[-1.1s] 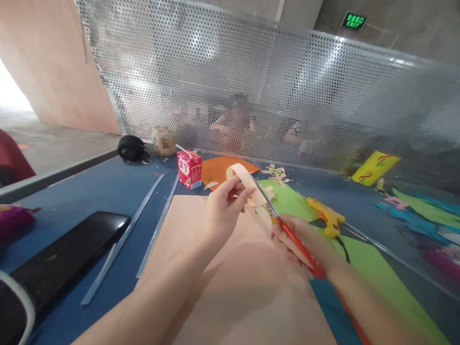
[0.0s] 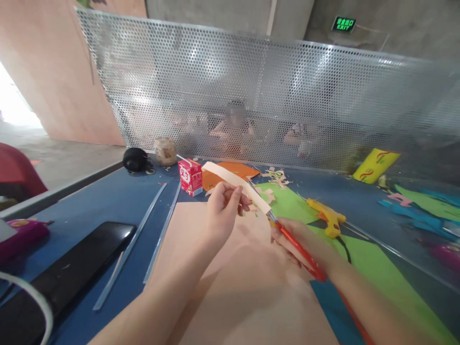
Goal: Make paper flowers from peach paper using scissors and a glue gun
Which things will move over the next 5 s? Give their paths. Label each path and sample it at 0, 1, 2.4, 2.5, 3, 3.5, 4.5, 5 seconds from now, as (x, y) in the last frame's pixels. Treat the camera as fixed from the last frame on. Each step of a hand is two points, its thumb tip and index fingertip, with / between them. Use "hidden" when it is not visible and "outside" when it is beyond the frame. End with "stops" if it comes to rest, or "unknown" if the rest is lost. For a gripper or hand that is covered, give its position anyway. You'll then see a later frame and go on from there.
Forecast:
scissors with red and yellow handles: (280, 228) (315, 198) (294, 190) (293, 190) (294, 209) (284, 228) (281, 217) (289, 215)
peach paper strip: (239, 184) (230, 184) (241, 239) (244, 246) (244, 246) (271, 263) (263, 252) (256, 247)
left hand: (242, 187)/(238, 194) (238, 193)/(234, 199) (246, 226)/(242, 229) (247, 230)/(241, 232) (256, 252)/(249, 251) (259, 218)/(256, 213) (234, 209)/(238, 199) (252, 222)/(260, 222)
right hand: (264, 228)/(277, 239) (304, 189)/(301, 205) (277, 186)/(271, 189) (276, 186)/(270, 188) (266, 220)/(276, 213) (258, 253)/(266, 232) (257, 236)/(266, 223) (257, 235)/(270, 221)

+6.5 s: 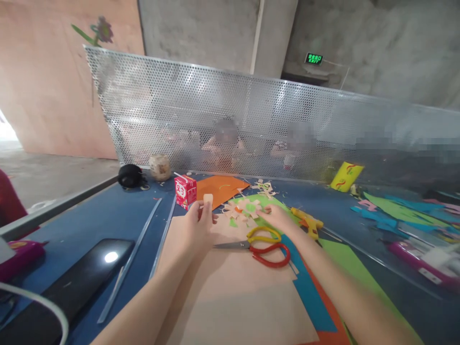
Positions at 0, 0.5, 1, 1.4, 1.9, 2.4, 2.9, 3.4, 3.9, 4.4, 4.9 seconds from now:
peach paper strip: (208, 208) (207, 209) (212, 210) (217, 212) (217, 210) (223, 216) (221, 213) (233, 218) (235, 221) (239, 225) (242, 231)
peach paper flower with green center: (251, 208) (247, 207) (258, 203) (246, 220) (243, 225) (251, 250) (245, 244) (249, 246) (251, 242) (257, 249) (258, 251)
left hand: (212, 203)/(212, 209) (212, 202)/(210, 207) (214, 204)/(214, 210) (218, 208)/(221, 212) (219, 208)/(215, 216) (223, 209)/(219, 218) (223, 210)/(219, 215) (239, 218)/(231, 225) (237, 218)/(233, 225) (237, 216)/(232, 225) (237, 213)/(233, 217)
right hand: (259, 209)/(261, 207) (255, 201)/(257, 199) (262, 196)/(268, 187) (253, 212)/(255, 211) (250, 218)/(251, 215) (249, 242)/(242, 223) (251, 232)/(245, 211) (247, 229)/(243, 214) (250, 225)/(249, 212) (247, 226)/(242, 220) (243, 230)/(241, 232)

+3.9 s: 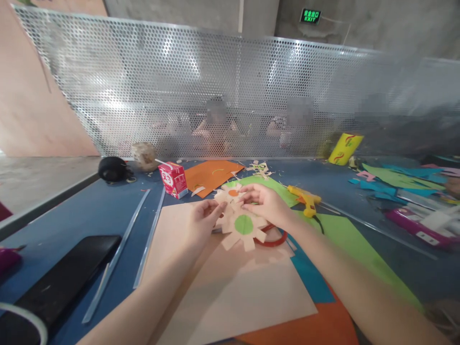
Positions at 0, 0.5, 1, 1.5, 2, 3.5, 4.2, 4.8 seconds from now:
peach paper strip: (226, 205) (230, 210) (234, 215) (234, 215) (232, 215) (229, 217) (234, 220) (236, 219)
peach paper flower with green center: (244, 225) (251, 232) stops
left hand: (227, 202)/(224, 210) (227, 200)/(222, 210) (226, 197)/(222, 202) (223, 196)/(221, 200) (220, 196)/(217, 199) (217, 200)/(210, 189) (221, 200)/(215, 193) (234, 207)/(228, 206)
right hand: (242, 208)/(240, 194) (240, 210)/(233, 204) (235, 214)/(234, 216) (235, 217)/(236, 218) (235, 216)/(239, 220) (236, 223)/(230, 218) (233, 220)/(236, 220) (232, 214)/(236, 218)

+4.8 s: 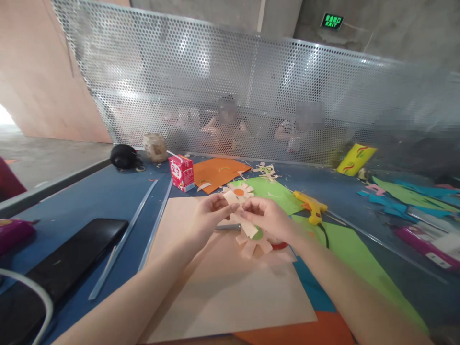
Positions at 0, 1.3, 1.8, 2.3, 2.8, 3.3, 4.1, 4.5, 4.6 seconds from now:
peach paper strip: (241, 217) (231, 207) (237, 203) (233, 201) (230, 198) (228, 201) (226, 204) (232, 193) (229, 197)
left hand: (241, 205)/(235, 204) (216, 188)/(217, 190) (238, 201)/(234, 196) (237, 198)/(234, 211) (237, 201)/(233, 211) (222, 189)/(222, 197) (212, 184)/(210, 189) (238, 203)/(236, 203) (230, 196)/(228, 201)

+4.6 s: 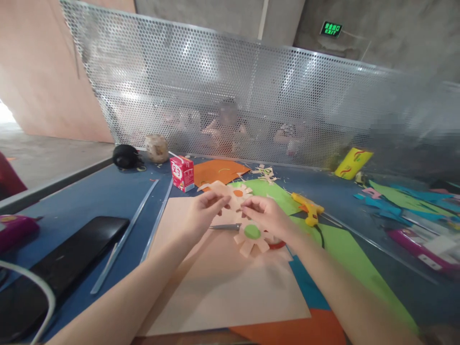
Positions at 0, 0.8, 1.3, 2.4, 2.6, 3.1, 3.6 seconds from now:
scissors with red and yellow handles: (244, 228) (244, 228) (254, 229) (252, 201) (251, 203) stops
peach paper strip: (229, 197) (205, 179) (211, 184) (218, 190) (224, 193) (230, 200) (226, 199)
peach paper flower with green center: (252, 232) (253, 227) (240, 199) stops
left hand: (229, 197)/(228, 202) (211, 188)/(210, 190) (218, 192)/(216, 194) (227, 193)/(225, 200) (235, 198)/(234, 205) (221, 188)/(222, 197) (204, 178)/(208, 181)
right hand: (244, 210)/(243, 211) (251, 211)/(247, 201) (261, 225)/(257, 217) (240, 212)/(253, 204) (236, 212)/(251, 202) (239, 215)/(252, 204) (239, 216)/(253, 205)

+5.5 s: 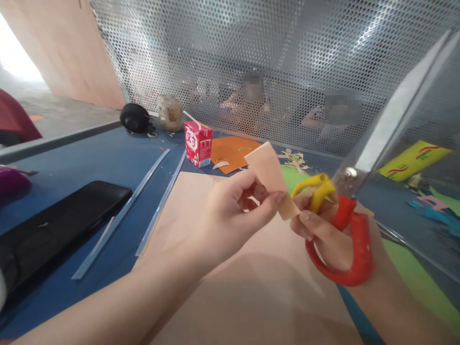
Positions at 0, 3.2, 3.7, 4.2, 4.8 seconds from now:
scissors with red and yellow handles: (345, 196) hidden hidden (346, 206) (346, 204)
peach paper strip: (272, 177) (234, 136) (213, 123) (270, 185) (273, 187)
left hand: (282, 194)/(283, 200) (246, 153)/(242, 156) (242, 149)/(243, 155) (286, 196)/(278, 206) (280, 191)/(277, 206)

